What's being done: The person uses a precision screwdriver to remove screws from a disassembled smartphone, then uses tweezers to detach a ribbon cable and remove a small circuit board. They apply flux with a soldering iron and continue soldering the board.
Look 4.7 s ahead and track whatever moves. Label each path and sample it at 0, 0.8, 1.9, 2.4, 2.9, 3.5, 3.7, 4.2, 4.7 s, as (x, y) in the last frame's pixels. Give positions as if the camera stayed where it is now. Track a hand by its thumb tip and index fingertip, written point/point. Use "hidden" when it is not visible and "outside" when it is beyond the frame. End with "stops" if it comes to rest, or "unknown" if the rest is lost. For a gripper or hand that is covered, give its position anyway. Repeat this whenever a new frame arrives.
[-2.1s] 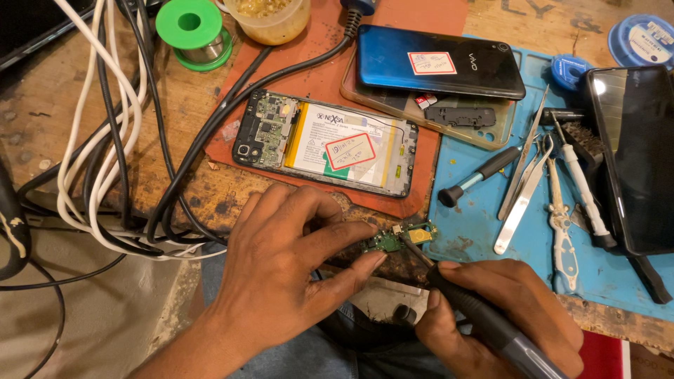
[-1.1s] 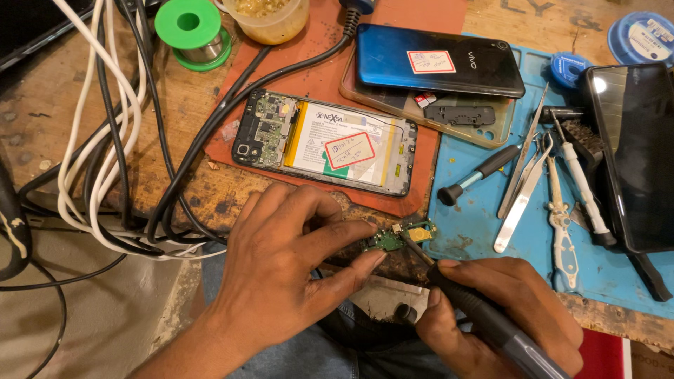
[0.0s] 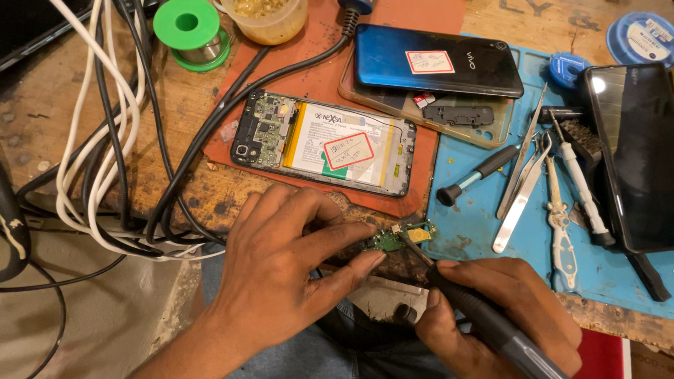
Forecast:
right hand: (429, 281)/(453, 265) (426, 282)/(450, 267) (423, 283)/(448, 266) (424, 281)/(448, 265) (427, 282)/(452, 267) (427, 281)/(450, 265) (426, 283)/(451, 269) (421, 284)/(446, 268) (444, 288)/(473, 275)

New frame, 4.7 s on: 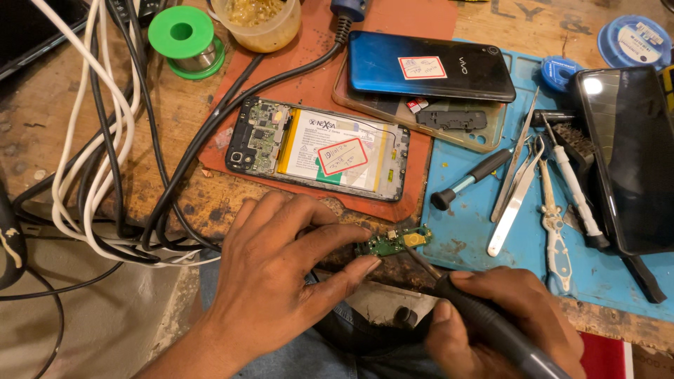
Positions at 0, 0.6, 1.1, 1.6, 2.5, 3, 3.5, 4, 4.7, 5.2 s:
black soldering iron: (484, 319) (474, 315) (471, 314) (471, 314) (465, 315) (462, 316) (463, 316) (464, 316) (462, 316) (458, 317)
right hand: (442, 292)/(470, 278) (429, 285)/(458, 275) (422, 285)/(453, 272) (423, 286)/(454, 273) (418, 284)/(449, 271) (416, 285)/(447, 271) (419, 283)/(453, 272) (419, 280)/(453, 269) (417, 283)/(449, 268) (413, 285)/(443, 270)

